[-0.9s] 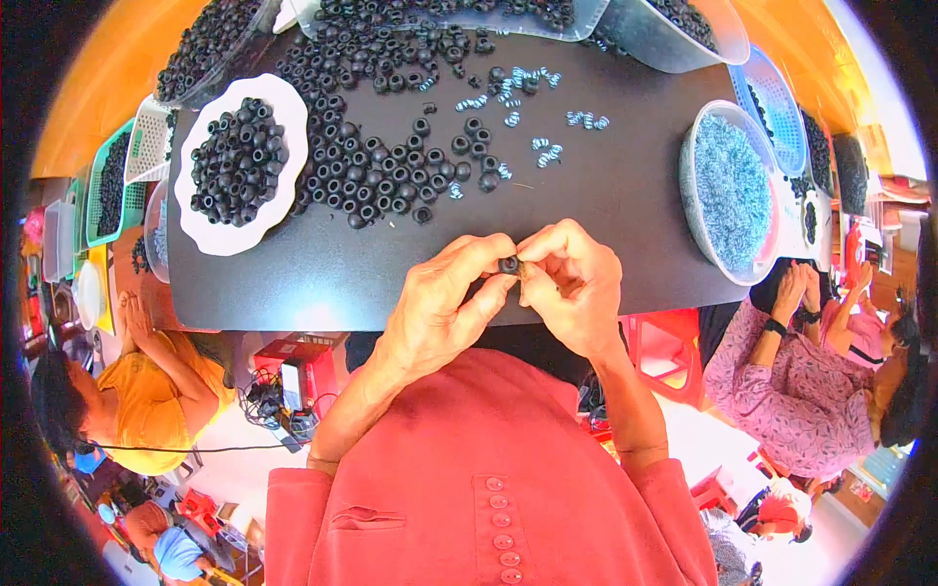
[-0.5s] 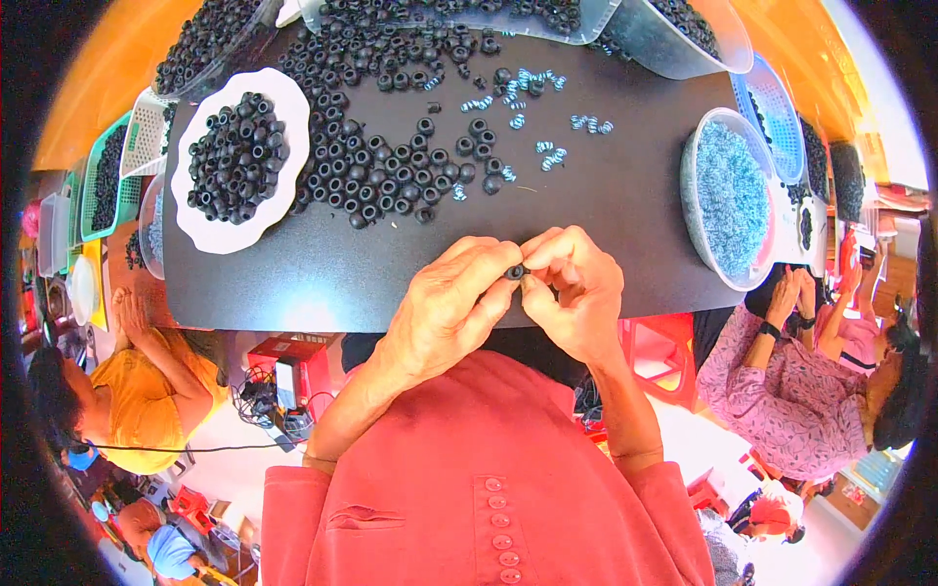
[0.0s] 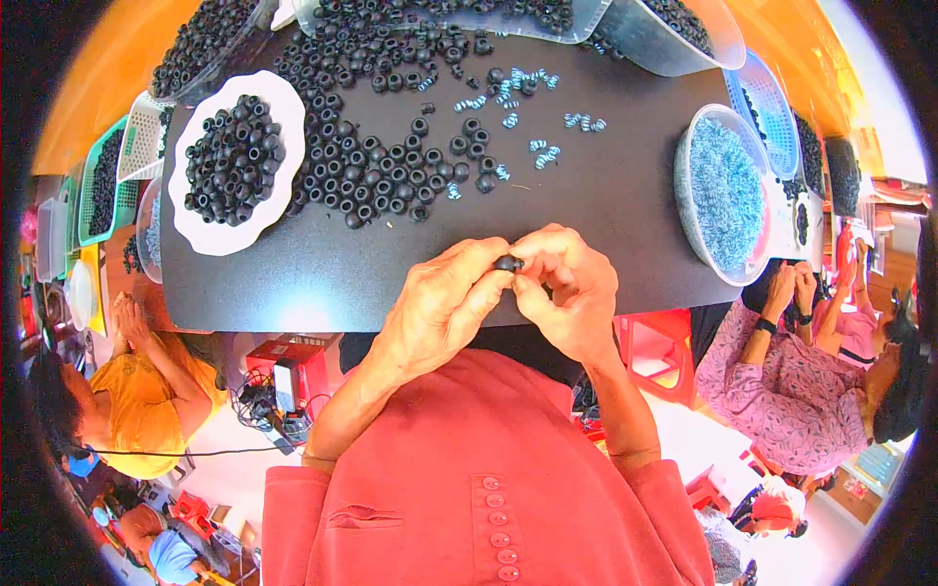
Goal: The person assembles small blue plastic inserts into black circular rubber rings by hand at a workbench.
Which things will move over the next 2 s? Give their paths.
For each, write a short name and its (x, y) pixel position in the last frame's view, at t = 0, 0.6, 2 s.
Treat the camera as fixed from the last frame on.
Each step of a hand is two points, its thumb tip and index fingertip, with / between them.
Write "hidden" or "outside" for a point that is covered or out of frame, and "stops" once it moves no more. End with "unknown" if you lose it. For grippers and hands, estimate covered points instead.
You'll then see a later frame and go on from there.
black rubber ring: (507, 264) (506, 272) (467, 256)
left hand: (497, 282)/(502, 252) (498, 291)/(505, 267) (462, 277)/(462, 257)
right hand: (513, 280)/(518, 253) (509, 280)/(524, 267) (531, 253)/(528, 245)

